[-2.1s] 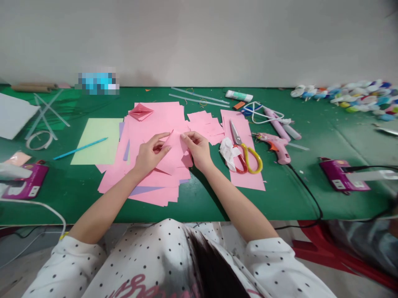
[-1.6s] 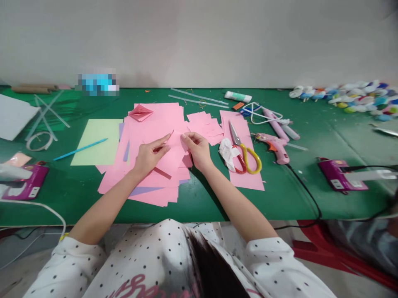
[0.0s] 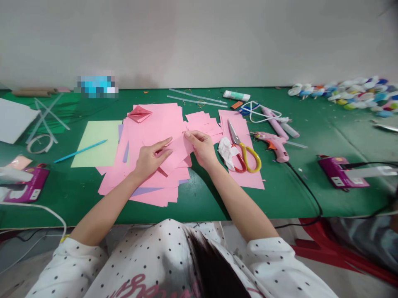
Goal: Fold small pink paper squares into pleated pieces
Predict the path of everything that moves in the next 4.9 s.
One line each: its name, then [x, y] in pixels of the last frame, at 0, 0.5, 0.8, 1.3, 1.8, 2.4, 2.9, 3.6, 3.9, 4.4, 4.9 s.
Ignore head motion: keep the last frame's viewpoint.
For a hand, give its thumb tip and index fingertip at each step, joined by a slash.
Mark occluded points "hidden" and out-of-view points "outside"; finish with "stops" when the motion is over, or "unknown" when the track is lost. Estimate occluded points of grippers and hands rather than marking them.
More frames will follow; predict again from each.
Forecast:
folded pink paper sheet: [176, 152] [176, 154] [176, 153] [174, 153] [170, 151] [166, 163] stops
left hand: [173, 152]/[171, 139] [172, 150]/[172, 140] [172, 149]/[172, 140] [173, 148]/[172, 150] [169, 145]/[167, 148] [168, 147]/[169, 146] [168, 147]/[168, 146] [169, 148]/[167, 148] [166, 145]/[164, 148] [168, 146]/[168, 145] [168, 147]/[167, 146]
right hand: [185, 134]/[183, 134] [185, 133]/[183, 133] [185, 133]/[184, 133] [182, 136]/[181, 136] [180, 137]/[179, 139] [170, 149]/[171, 149] [171, 145]/[171, 146] [169, 147]/[170, 147] [169, 146]/[170, 147] [169, 147]/[170, 146] [172, 144]/[174, 150]

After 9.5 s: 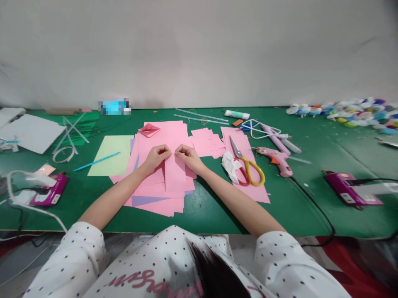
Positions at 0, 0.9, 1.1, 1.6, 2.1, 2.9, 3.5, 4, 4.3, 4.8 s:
folded pink paper sheet: [175, 172] [171, 173] [171, 170] [170, 168] [178, 171] [175, 170] [169, 170] [169, 170] [166, 169] [168, 167]
left hand: [170, 154]/[169, 157] [171, 156]/[169, 157] [170, 153]/[167, 155] [168, 151]/[165, 154] [169, 154]/[167, 156] [175, 153]/[172, 155] [168, 153]/[167, 155] [172, 153]/[171, 155] [169, 151]/[169, 154] [171, 149]/[171, 149]

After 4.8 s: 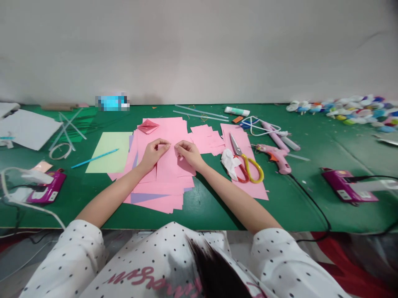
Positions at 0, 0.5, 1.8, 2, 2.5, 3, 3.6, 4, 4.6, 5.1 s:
folded pink paper sheet: [167, 164] [172, 163] [171, 161] [170, 161] [171, 161] [171, 162] [170, 163] [171, 166] [176, 163] [176, 156]
right hand: [175, 146]/[177, 150] [176, 142]/[178, 147] [175, 143]/[178, 148] [176, 143]/[177, 148] [175, 142]/[178, 148] [176, 143]/[177, 148] [175, 142]/[176, 148] [173, 146]/[175, 150] [179, 143]/[182, 148] [183, 137]/[184, 142]

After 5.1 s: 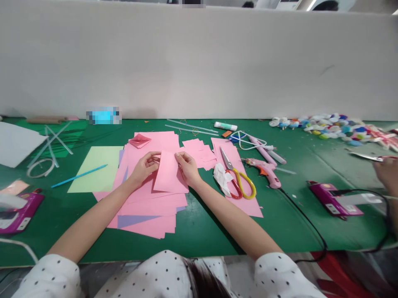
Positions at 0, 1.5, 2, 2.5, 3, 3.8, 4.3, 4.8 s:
folded pink paper sheet: [169, 172] [175, 171] [178, 173] [179, 174] [174, 175] [173, 173] [177, 173] [168, 159]
left hand: [160, 166]/[161, 154] [163, 162]/[164, 151] [163, 161]/[167, 161] [166, 168]/[168, 163] [161, 168]/[166, 161] [158, 170]/[169, 157] [155, 170]/[168, 158] [172, 172]/[173, 170]
right hand: [176, 153]/[176, 157] [173, 155]/[174, 155] [174, 153]/[174, 155] [174, 154]/[175, 156] [172, 158]/[173, 156] [177, 157]/[174, 152] [175, 163]/[173, 160] [173, 155]/[178, 161]

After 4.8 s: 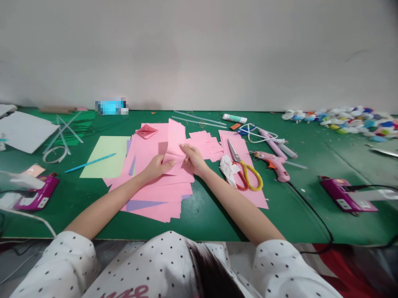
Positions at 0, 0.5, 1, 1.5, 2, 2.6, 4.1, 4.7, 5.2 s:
folded pink paper sheet: [175, 148] [169, 154] [167, 159] [167, 161] [169, 158] [171, 163] [175, 165] [177, 160] [181, 157]
left hand: [178, 161]/[179, 160] [172, 152]/[175, 155] [171, 152]/[175, 153] [171, 152]/[175, 156] [168, 149]/[165, 150] [171, 153]/[168, 155] [170, 155]/[169, 156] [166, 156]/[165, 157] [171, 163]/[173, 143]
right hand: [180, 144]/[184, 151] [174, 152]/[174, 143] [171, 153]/[170, 148] [170, 154]/[169, 151] [174, 152]/[174, 153] [173, 154]/[174, 156] [175, 152]/[176, 155] [178, 149]/[180, 152] [181, 146]/[184, 149]

